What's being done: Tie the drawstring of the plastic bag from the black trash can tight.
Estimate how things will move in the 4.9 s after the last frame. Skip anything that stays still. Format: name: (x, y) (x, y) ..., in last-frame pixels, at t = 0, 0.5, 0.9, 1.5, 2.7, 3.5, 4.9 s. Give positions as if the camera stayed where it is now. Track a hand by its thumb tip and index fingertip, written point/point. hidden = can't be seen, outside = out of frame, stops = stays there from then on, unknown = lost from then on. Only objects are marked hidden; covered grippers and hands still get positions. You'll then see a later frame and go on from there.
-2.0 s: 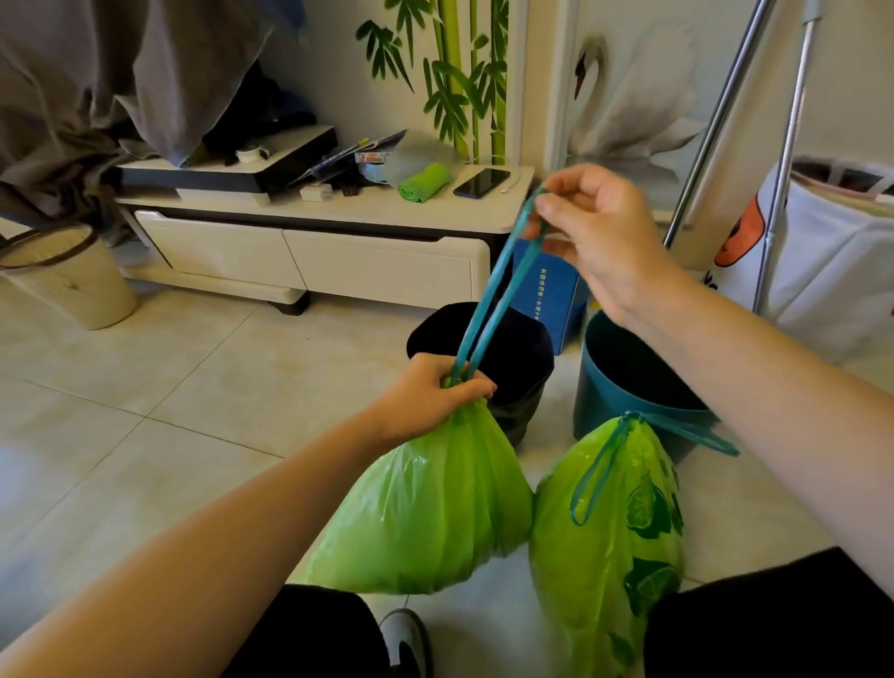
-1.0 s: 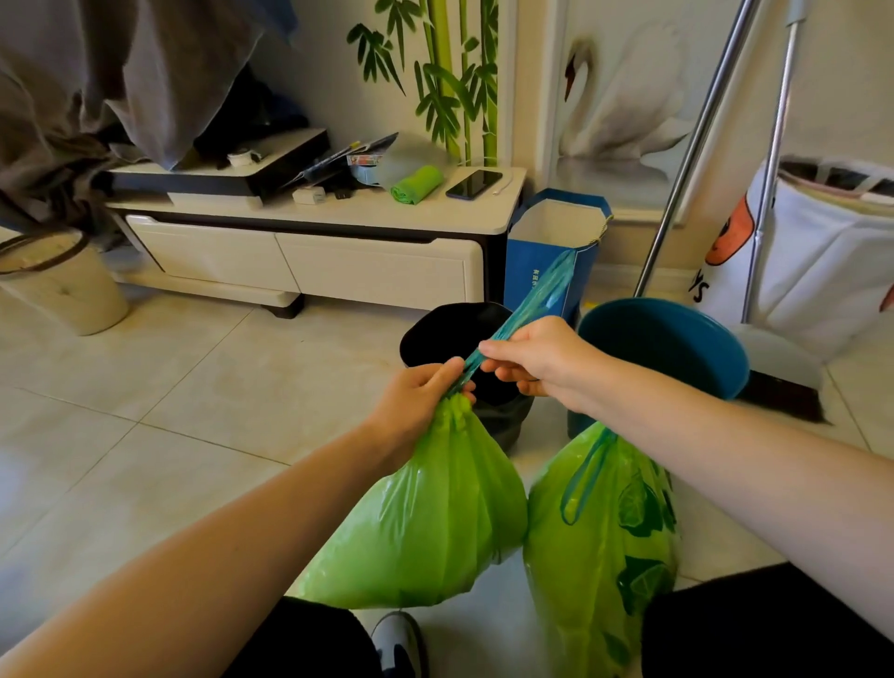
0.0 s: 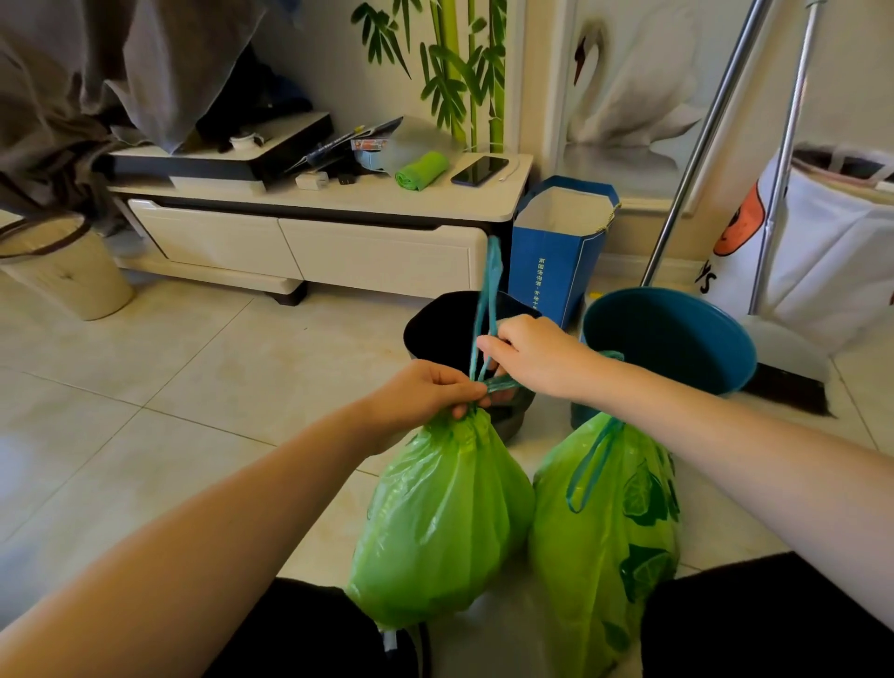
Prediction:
light green drawstring garbage bag: (440, 517) (444, 518) (455, 522) (446, 537) (444, 531) (452, 542) (442, 541)
left hand: (487, 387)/(472, 417) (466, 364)/(473, 388) (459, 365)/(463, 375) (450, 383)/(444, 373) (452, 386)/(437, 379) (386, 370)/(392, 381) (450, 290)/(455, 287)
right hand: (473, 339)/(487, 368) (479, 369)/(476, 402) (449, 378)/(447, 379) (460, 380)/(472, 395) (530, 321)/(523, 321) (521, 328)/(516, 332) (508, 344)/(500, 349)

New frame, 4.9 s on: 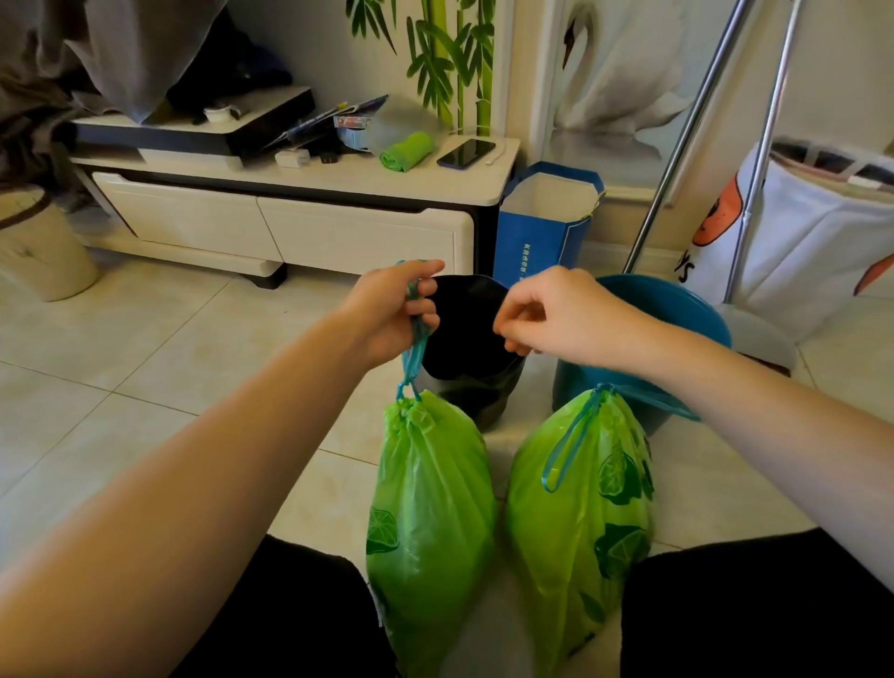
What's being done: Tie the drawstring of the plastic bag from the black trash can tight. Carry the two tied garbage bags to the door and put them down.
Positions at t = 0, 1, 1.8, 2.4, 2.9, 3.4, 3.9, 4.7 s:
light green drawstring garbage bag: (430, 520) (436, 517) (434, 520) (439, 518) (439, 519) (444, 506) (461, 423) (524, 141)
green lime-print garbage bag: (580, 514) (580, 514) (584, 532) (584, 526) (584, 531) (582, 507) (575, 411) (651, 275)
left hand: (440, 269)/(445, 267) (465, 285)/(473, 285) (478, 293)/(480, 293) (490, 294)/(492, 294) (490, 297)/(493, 297) (497, 289)/(501, 291) (503, 292)/(513, 296) (544, 162)/(532, 102)
right hand: (499, 324)/(490, 329) (621, 345)/(613, 347) (561, 423)/(540, 406) (588, 422)/(560, 414) (549, 417)/(553, 406) (513, 382)/(554, 380) (517, 299)/(550, 316) (757, 239)/(750, 220)

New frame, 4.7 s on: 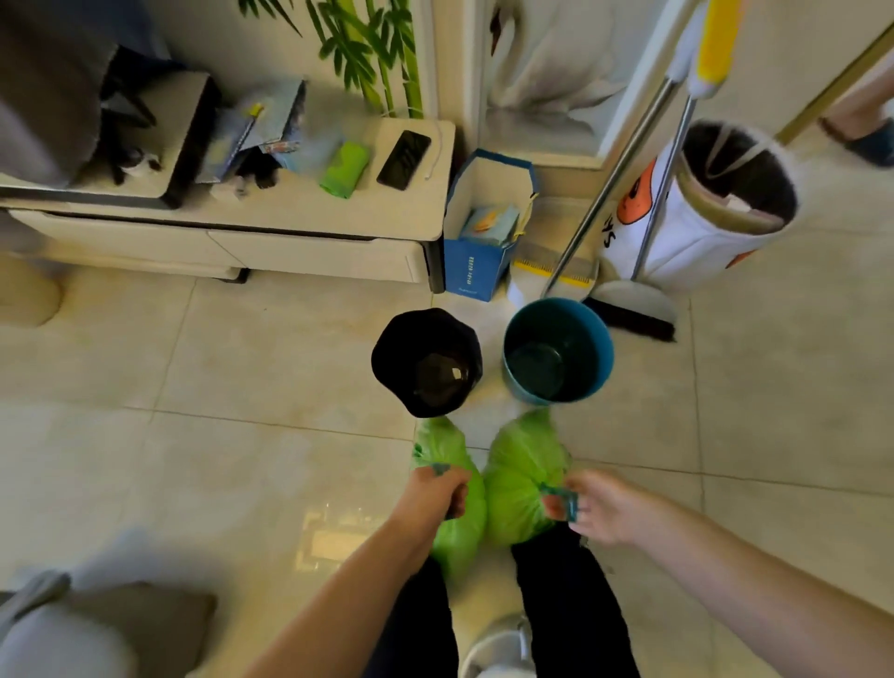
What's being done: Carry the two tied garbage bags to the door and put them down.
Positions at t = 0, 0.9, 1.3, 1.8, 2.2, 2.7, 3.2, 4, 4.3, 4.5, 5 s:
light green drawstring garbage bag: (455, 500) outside outside outside hidden hidden hidden hidden hidden hidden hidden
green lime-print garbage bag: (525, 478) outside outside outside hidden hidden hidden hidden hidden hidden hidden
left hand: (466, 480)/(457, 492) outside outside unknown
right hand: (564, 489)/(557, 495) outside outside unknown

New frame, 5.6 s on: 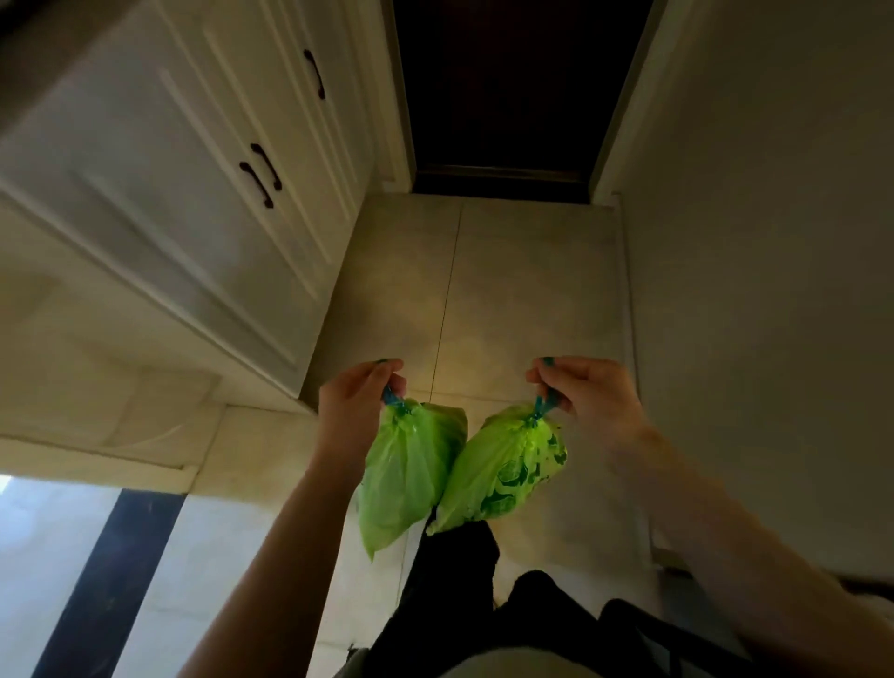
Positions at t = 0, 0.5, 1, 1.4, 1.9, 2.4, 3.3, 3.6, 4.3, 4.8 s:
light green drawstring garbage bag: (409, 468) (433, 218) (458, 102) (452, 57) (434, 24) (419, 34) (415, 86) (405, 101) (388, 112) (390, 117)
green lime-print garbage bag: (503, 466) (501, 210) (514, 79) (503, 35) (473, 5) (447, 19) (432, 76) (424, 86) (411, 98) (414, 105)
left hand: (384, 372)/(402, 373) (425, 158)/(438, 156) (433, 66)/(440, 63) (429, 25)/(435, 26) (421, 6)/(427, 7) (400, 28)/(403, 32) (401, 79)/(404, 80) (383, 95)/(385, 97) (368, 101)/(369, 104) (374, 111)/(373, 118)
right hand: (541, 365)/(530, 372) (535, 154)/(529, 151) (527, 40)/(524, 39) (511, 4)/outside outside outside/(454, 0) (441, 56)/(435, 57) (423, 70)/(420, 67) (403, 67)/(403, 68) (410, 84)/(412, 89)

